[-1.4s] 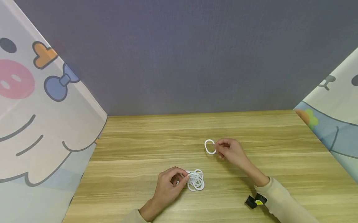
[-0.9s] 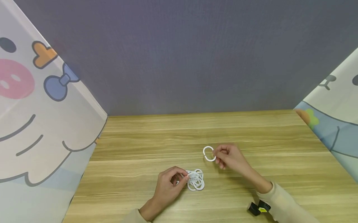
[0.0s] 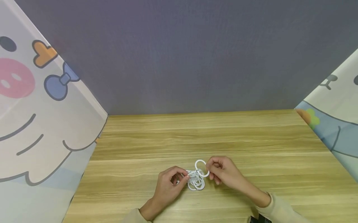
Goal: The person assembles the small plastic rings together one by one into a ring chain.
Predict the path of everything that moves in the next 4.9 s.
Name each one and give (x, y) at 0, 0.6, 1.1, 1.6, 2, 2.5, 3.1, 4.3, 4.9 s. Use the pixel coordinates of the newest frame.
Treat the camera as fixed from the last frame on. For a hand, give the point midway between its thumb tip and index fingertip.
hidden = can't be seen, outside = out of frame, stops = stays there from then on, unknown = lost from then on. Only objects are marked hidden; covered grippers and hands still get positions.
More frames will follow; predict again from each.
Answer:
white plastic ring: (202, 168) (201, 172) (203, 172) (209, 174) (212, 170) (217, 169) (222, 167) (240, 140) (244, 135)
white plastic ring chain: (194, 180) (194, 180) (194, 180) (195, 179) (195, 179) (194, 179) (195, 178) (193, 150) (190, 140)
left hand: (188, 181) (189, 181) (188, 180) (189, 180) (187, 177) (175, 172) (169, 184) (139, 143) (130, 137)
right hand: (207, 173) (204, 176) (206, 176) (208, 173) (212, 169) (218, 168) (223, 166) (244, 138) (248, 133)

